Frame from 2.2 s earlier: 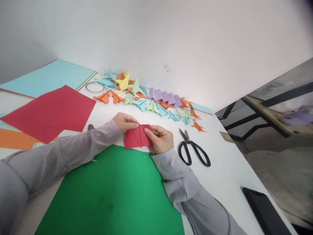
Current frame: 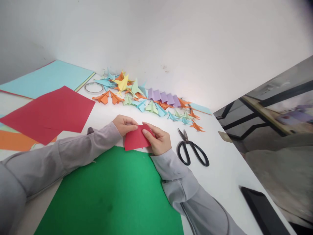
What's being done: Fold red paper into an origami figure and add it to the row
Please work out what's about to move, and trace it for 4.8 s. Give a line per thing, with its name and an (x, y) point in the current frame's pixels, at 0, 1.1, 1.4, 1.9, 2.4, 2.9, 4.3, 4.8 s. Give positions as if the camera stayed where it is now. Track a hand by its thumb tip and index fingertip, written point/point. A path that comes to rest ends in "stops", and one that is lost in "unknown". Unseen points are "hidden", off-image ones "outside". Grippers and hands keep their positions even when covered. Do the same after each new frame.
right hand: (143, 130)/(142, 123) (143, 132)/(141, 127) (142, 135)/(138, 130) (141, 131)/(139, 133) stops

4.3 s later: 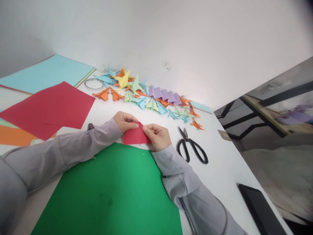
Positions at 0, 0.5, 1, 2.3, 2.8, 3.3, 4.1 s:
small folded red paper: (136, 135) (135, 136) (135, 136) (135, 135) (137, 136) (140, 134) (145, 127)
left hand: (139, 127)/(140, 124) (143, 125)/(140, 125) (142, 125)/(140, 125) (142, 124)/(141, 124) (136, 129)/(136, 133) (137, 127)/(141, 121) (142, 126)/(137, 121)
right hand: (142, 127)/(141, 130) (141, 128)/(140, 130) (141, 128)/(140, 130) (141, 129)/(141, 130) (141, 128)/(141, 128) (147, 125)/(145, 128) (145, 129)/(147, 121)

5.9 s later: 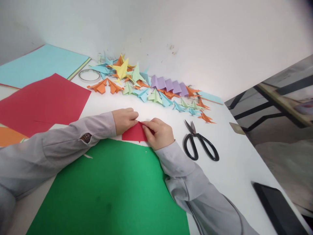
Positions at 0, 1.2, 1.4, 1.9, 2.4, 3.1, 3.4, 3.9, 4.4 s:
left hand: (136, 123)/(134, 124) (136, 124)/(133, 124) (136, 124)/(134, 124) (137, 124)/(133, 124) (137, 123)/(133, 124) (138, 124)/(135, 123) (138, 124)/(135, 123) (131, 129)/(136, 129) (133, 135)/(140, 130)
right hand: (144, 125)/(139, 123) (144, 130)/(139, 129) stops

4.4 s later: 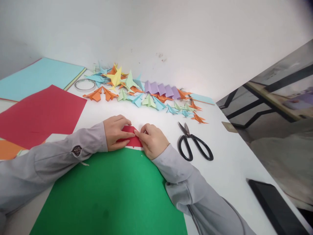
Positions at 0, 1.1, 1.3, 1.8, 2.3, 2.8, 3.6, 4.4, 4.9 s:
small folded red paper: (132, 137) (132, 138) (134, 139) (137, 140) (135, 139) (137, 135) (141, 125) (138, 122) (142, 121)
left hand: (129, 140)/(135, 135) (130, 143)/(134, 137) (131, 141)/(135, 136) (129, 140)/(134, 136) (130, 141)/(133, 138) (131, 135)/(133, 133) (130, 118)/(128, 125) (137, 126)/(132, 125) (139, 129)/(135, 125)
right hand: (139, 137)/(133, 133) (135, 138)/(135, 133) (138, 139)/(139, 135) (148, 147)/(147, 144) (139, 142)/(141, 142) (138, 139)/(141, 130) (144, 134)/(143, 133) (140, 137)/(136, 134) (137, 137)/(138, 133)

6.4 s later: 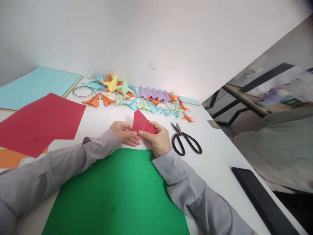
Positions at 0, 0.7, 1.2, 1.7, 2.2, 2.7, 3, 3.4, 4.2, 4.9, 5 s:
small folded red paper: (143, 123) (144, 130) (148, 130) (147, 131) (148, 130) (146, 132) (146, 131) (145, 133) (141, 121) stops
left hand: (143, 134)/(137, 133) (143, 138)/(135, 141) (141, 145)/(139, 140) (143, 139)/(137, 140) (143, 142)/(138, 139) (142, 136)/(136, 138) (143, 137)/(136, 138) (143, 144)/(137, 145) (144, 132)/(136, 136) (142, 129)/(138, 136) (142, 128)/(138, 135)
right hand: (139, 132)/(144, 122) (146, 124)/(146, 125) (140, 132)/(141, 136) (139, 134)/(140, 137) (140, 133)/(140, 135) (145, 124)/(140, 137) (140, 133)/(138, 137) (138, 139)/(140, 141) (138, 131)/(140, 134) (139, 128)/(139, 131) (141, 125)/(140, 131)

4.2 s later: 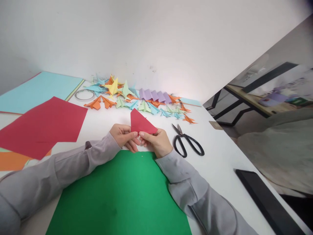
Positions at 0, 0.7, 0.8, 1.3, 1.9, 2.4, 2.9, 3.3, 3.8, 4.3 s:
small folded red paper: (141, 123) (142, 122) (141, 121) (135, 119) (133, 113) (132, 115) (137, 117) (140, 119) (138, 119) (133, 117)
left hand: (145, 134)/(137, 138) (143, 131)/(139, 138) (143, 131)/(139, 137) (141, 128)/(136, 133) (137, 122)/(131, 128) (137, 125)/(131, 129) (140, 126)/(134, 132) (143, 128)/(138, 136) (139, 122)/(131, 135) (135, 121)/(129, 133)
right hand: (139, 133)/(140, 136) (139, 130)/(140, 134) (141, 127)/(141, 133) (159, 116)/(150, 127) (133, 115)/(137, 129) (144, 111)/(136, 130) (131, 120)/(132, 125) (136, 119)/(134, 119) (145, 112)/(142, 130) (136, 119)/(139, 134)

